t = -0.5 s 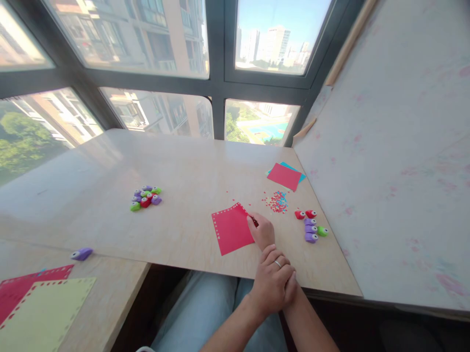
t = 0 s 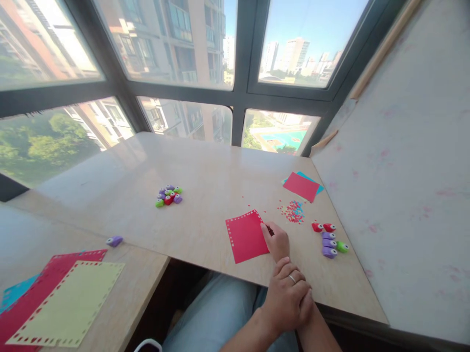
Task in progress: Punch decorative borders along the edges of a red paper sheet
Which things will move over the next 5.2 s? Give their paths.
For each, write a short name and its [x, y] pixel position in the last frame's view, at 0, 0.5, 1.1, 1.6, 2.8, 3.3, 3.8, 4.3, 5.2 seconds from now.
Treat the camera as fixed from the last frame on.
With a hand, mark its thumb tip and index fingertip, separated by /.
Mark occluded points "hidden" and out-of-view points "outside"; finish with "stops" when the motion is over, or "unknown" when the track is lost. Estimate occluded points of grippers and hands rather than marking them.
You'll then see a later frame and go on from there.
red paper sheet with punched border: [247, 237] [248, 233] [247, 232] [248, 233] [248, 233] [253, 231] [254, 231] [254, 227] [248, 212]
green craft punch: [159, 203] [159, 203] [159, 203] [159, 203] [159, 203] [159, 203] [159, 203] [158, 206] [177, 208]
left hand: [311, 294]/[311, 295] [311, 296]/[309, 297] [309, 296]/[310, 296] [310, 295]/[310, 296] [311, 297]/[309, 296] [278, 274]/[283, 274] [158, 214]/[156, 209] [162, 208]/[157, 201] [183, 206]/[178, 203]
right hand: [264, 224]/[261, 226] [266, 223]/[264, 223] [265, 223]/[264, 225] [265, 223]/[264, 224] [266, 223]/[266, 227] [270, 223]/[271, 228] [270, 223]/[273, 226] [269, 219]/[272, 217] [261, 207]/[264, 204]

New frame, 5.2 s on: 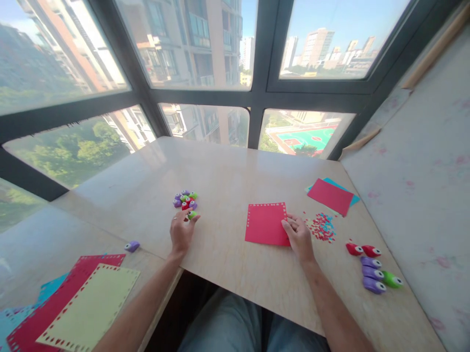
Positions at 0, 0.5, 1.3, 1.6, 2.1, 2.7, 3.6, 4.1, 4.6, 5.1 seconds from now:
green craft punch: [192, 215] [231, 224] [240, 222] stops
left hand: [198, 214]/[193, 210] [230, 225]/[233, 220] [238, 225]/[244, 219] [238, 225]/[245, 219] [240, 225]/[245, 219] [239, 224]/[245, 218] [241, 225]/[246, 220] stops

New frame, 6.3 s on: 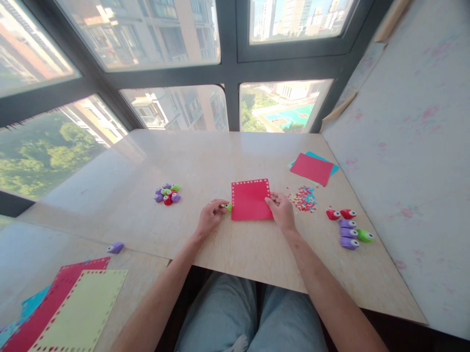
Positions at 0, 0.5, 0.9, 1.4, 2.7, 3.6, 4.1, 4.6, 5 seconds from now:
left hand: [224, 208]/[229, 204] [224, 208]/[229, 204] [225, 208]/[229, 204] [228, 208]/[227, 204] [233, 214]/[232, 209] [232, 214]/[230, 207] [231, 213]/[232, 207] [230, 211]/[229, 204] [225, 204]/[218, 216]

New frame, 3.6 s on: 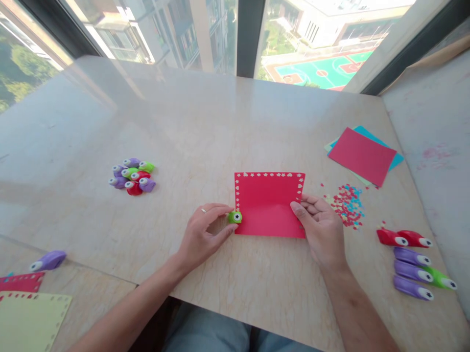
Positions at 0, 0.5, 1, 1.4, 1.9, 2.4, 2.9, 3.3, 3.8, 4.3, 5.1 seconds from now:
left hand: [235, 224]/[233, 213] [234, 223]/[236, 213] [233, 222]/[231, 209] [225, 213]/[213, 228] [237, 212]/[221, 223] [238, 215]/[222, 225] [240, 215]/[223, 223] [240, 216]/[223, 225] [240, 217]/[225, 225] [243, 219]/[224, 224] [239, 216]/[233, 223]
right hand: [293, 203]/[296, 195] [291, 204]/[293, 196] [289, 204]/[291, 195] [289, 205]/[290, 194] [289, 208]/[292, 195] [288, 210]/[292, 195] stops

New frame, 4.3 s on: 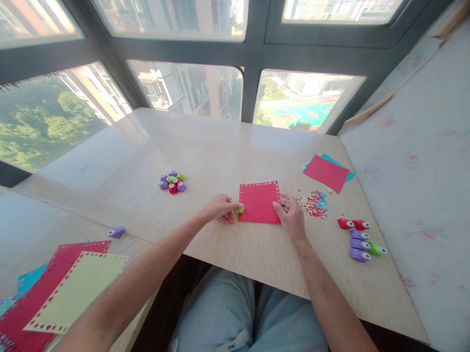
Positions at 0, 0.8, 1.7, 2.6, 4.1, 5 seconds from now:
green craft punch: [239, 209] [241, 210] [240, 211] [233, 207] [337, 257] [339, 232]
left hand: [246, 207]/[233, 212] [244, 208]/[240, 211] [246, 207]/[237, 211] [238, 212]/[237, 206] [339, 267]/[341, 260] [328, 229]/[329, 226]
right hand: [275, 202]/[279, 195] [274, 203]/[280, 195] [275, 203]/[279, 195] [278, 203]/[283, 195] [281, 199]/[283, 193] [285, 203]/[285, 195]

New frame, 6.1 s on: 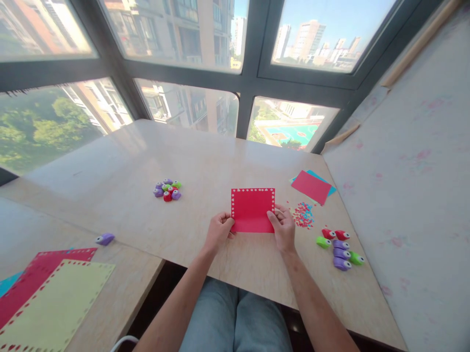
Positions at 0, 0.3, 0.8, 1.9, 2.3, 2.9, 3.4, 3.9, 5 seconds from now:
red paper sheet with punched border: [253, 210] [253, 210] [251, 212] [249, 192] [256, 194] [261, 194] stops
left hand: [233, 222]/[235, 220] [233, 220]/[236, 219] [236, 224]/[235, 224] [240, 211]/[238, 213] [247, 211]/[246, 213] [253, 214]/[251, 218] stops
right hand: [269, 212]/[274, 206] [270, 212]/[274, 206] [269, 212]/[273, 206] [264, 226]/[257, 209] [255, 221]/[256, 210] [256, 221]/[256, 214] [256, 222]/[257, 216] [256, 221]/[257, 212] [257, 220]/[258, 218]

